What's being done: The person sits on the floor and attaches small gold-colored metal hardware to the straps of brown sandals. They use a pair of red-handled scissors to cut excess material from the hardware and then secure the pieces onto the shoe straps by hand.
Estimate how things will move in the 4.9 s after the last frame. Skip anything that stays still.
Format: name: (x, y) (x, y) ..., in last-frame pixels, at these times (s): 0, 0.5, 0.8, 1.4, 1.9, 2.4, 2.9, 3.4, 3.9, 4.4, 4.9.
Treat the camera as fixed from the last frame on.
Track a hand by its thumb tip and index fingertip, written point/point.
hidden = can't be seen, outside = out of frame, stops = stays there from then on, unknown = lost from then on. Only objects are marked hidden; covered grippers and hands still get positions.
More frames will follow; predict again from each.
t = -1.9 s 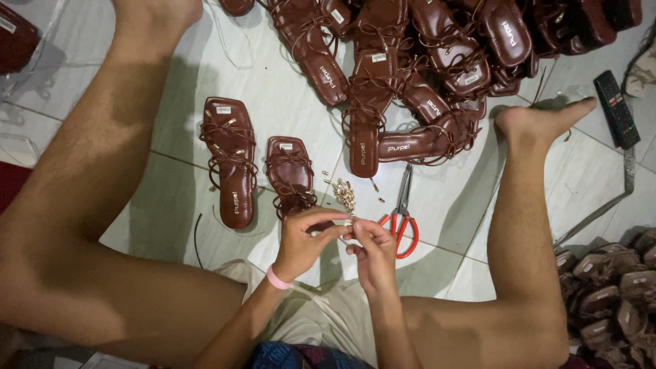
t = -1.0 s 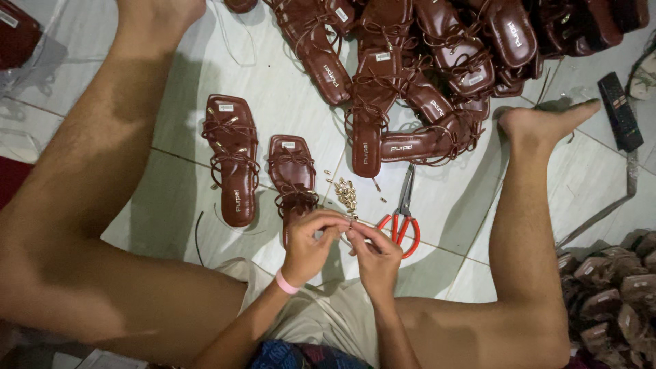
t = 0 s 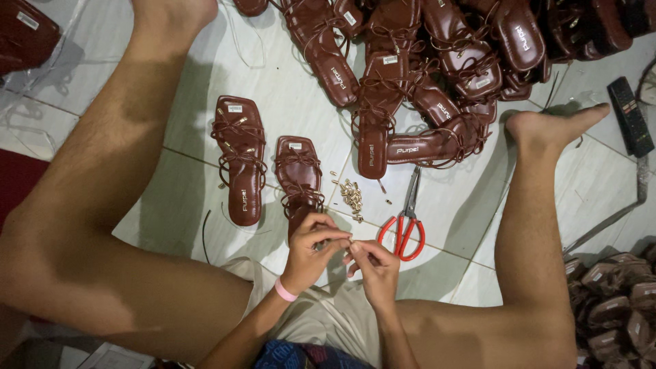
brown strappy sandal: (300, 190) (300, 190) (300, 190) (300, 190) (300, 190) (309, 183) (303, 187) (404, 241) (437, 315) (546, 344) (483, 331)
small gold metal cord cap: (351, 240) (349, 243) (347, 237) (346, 248) (348, 232) (332, 194) (313, 185) hidden hidden hidden hidden
left hand: (346, 244)/(347, 232) (345, 246)/(346, 242) (342, 240)/(343, 237) (342, 251)/(344, 246) (327, 227)/(331, 205) (310, 198)/(318, 191) (302, 190)/(308, 185) (361, 256)/(360, 260) (397, 341)/(395, 334) (512, 353)/(531, 367) (475, 319)/(471, 313)
right hand: (355, 247)/(351, 243) (351, 250)/(347, 248) (350, 246)/(350, 239) (345, 253)/(343, 250) (352, 229)/(349, 228) (338, 194)/(337, 193) (320, 188)/(321, 186) (397, 274)/(402, 268) (432, 353)/(438, 343) outside (542, 365)/(539, 354)

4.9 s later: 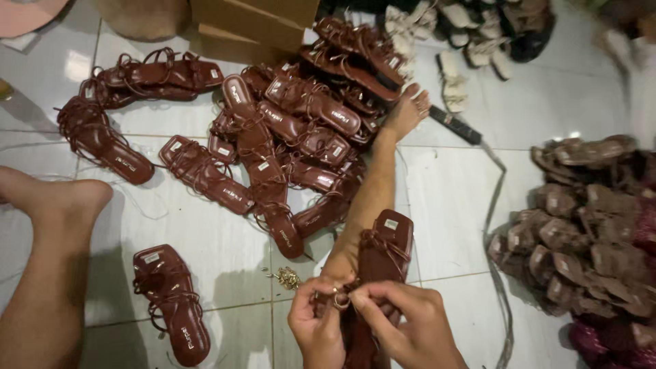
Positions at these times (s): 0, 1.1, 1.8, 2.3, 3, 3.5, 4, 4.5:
brown strappy sandal: (377, 297) (380, 295) (378, 290) (343, 290) (246, 272) stops
small gold metal cord cap: hidden (354, 308) (355, 303) (329, 290) (305, 277) hidden hidden hidden
left hand: (340, 292)/(330, 289) (346, 302)/(335, 307) (345, 301)/(343, 305) (303, 330)/(293, 328) (234, 286)/(235, 277) (230, 328)/(226, 311) (285, 343)/(285, 340) (265, 316)/(270, 313)
right hand: (360, 299)/(360, 292) (365, 312)/(368, 301) (367, 306)/(370, 294) (334, 318)/(337, 314) (312, 273)/(309, 269) (303, 259)/(302, 256) (311, 264)/(311, 260) (312, 277)/(311, 270)

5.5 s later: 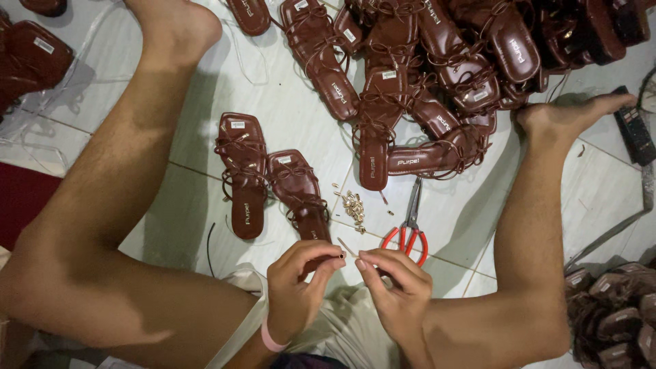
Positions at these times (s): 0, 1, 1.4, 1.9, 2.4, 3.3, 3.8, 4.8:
small gold metal cord cap: (358, 258) (352, 261) (354, 268) (352, 273) (352, 273) (357, 273) (357, 274) (358, 252)
left hand: (338, 261)/(335, 249) (342, 270)/(343, 260) (343, 272)/(343, 261) (345, 275)/(344, 263) (343, 275)/(343, 263) (346, 277)/(344, 265) (346, 275)/(341, 263) (348, 257)/(344, 244)
right hand: (361, 263)/(365, 252) (361, 272)/(362, 260) (363, 274)/(367, 262) (364, 280)/(360, 271) (362, 281)/(362, 270) (367, 285)/(369, 271) (362, 281)/(373, 277) (394, 249)/(419, 237)

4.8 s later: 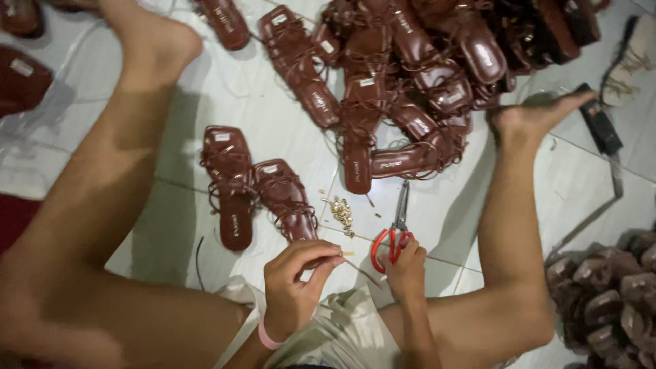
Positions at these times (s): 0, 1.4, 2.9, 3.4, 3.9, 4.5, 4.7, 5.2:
red-handled scissors: (399, 225) (411, 313) (407, 232) stops
small gold metal cord cap: (347, 253) (424, 268) (366, 251) (334, 248) (335, 237) (324, 227) stops
left hand: (339, 258)/(334, 246) (408, 267)/(413, 261) (358, 252)/(361, 246) (323, 252)/(326, 247) (323, 244)/(329, 238) (316, 232)/(310, 223) (318, 233)/(313, 225) (317, 236)/(316, 230)
right hand: (383, 253)/(406, 241) (394, 331)/(397, 318) (368, 264)/(369, 252) (342, 251)/(333, 247) (346, 241)/(337, 238) (336, 230)/(326, 228) (336, 230)/(330, 227) (338, 233)/(332, 227)

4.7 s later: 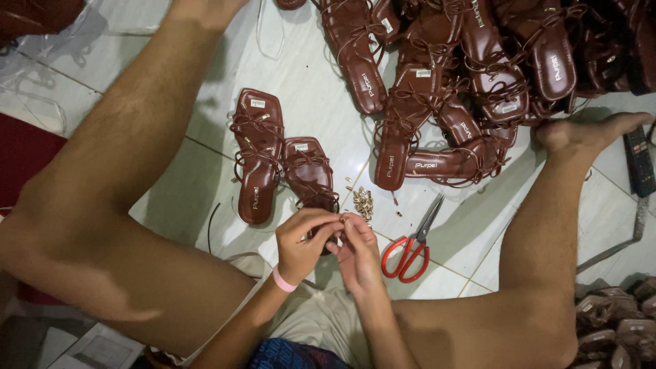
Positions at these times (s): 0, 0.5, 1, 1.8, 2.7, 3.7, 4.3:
brown strappy sandal: (312, 191) (312, 191) (312, 191) (312, 191) (316, 203) stops
small gold metal cord cap: (342, 217) (342, 221) (344, 221) (343, 195) (341, 200) stops
left hand: (335, 222)/(332, 213) (333, 225)/(334, 219) (331, 221)/(336, 214) (311, 209)/(313, 209) (338, 207)/(322, 201) (322, 217)/(325, 201) (321, 216)/(325, 201)
right hand: (350, 222)/(344, 218) (350, 225)/(344, 218) (347, 225)/(343, 219) (347, 199)/(346, 193) (345, 202)/(343, 196) stops

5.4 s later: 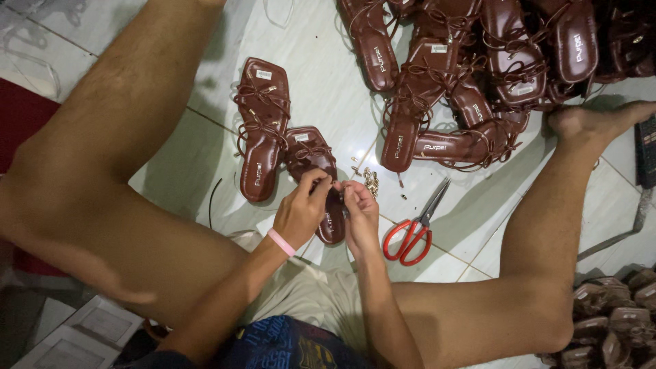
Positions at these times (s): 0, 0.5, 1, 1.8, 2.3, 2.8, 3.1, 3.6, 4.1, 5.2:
left hand: (320, 195)/(327, 179) (324, 193)/(329, 186) (327, 194)/(329, 188) (326, 195)/(328, 188) (320, 199)/(324, 189) (322, 197)/(323, 193) (319, 203)/(322, 195) (323, 195)/(321, 188) stops
right hand: (350, 189)/(344, 184) (347, 185)/(342, 181) (342, 186)/(338, 182) (339, 187)/(338, 185) stops

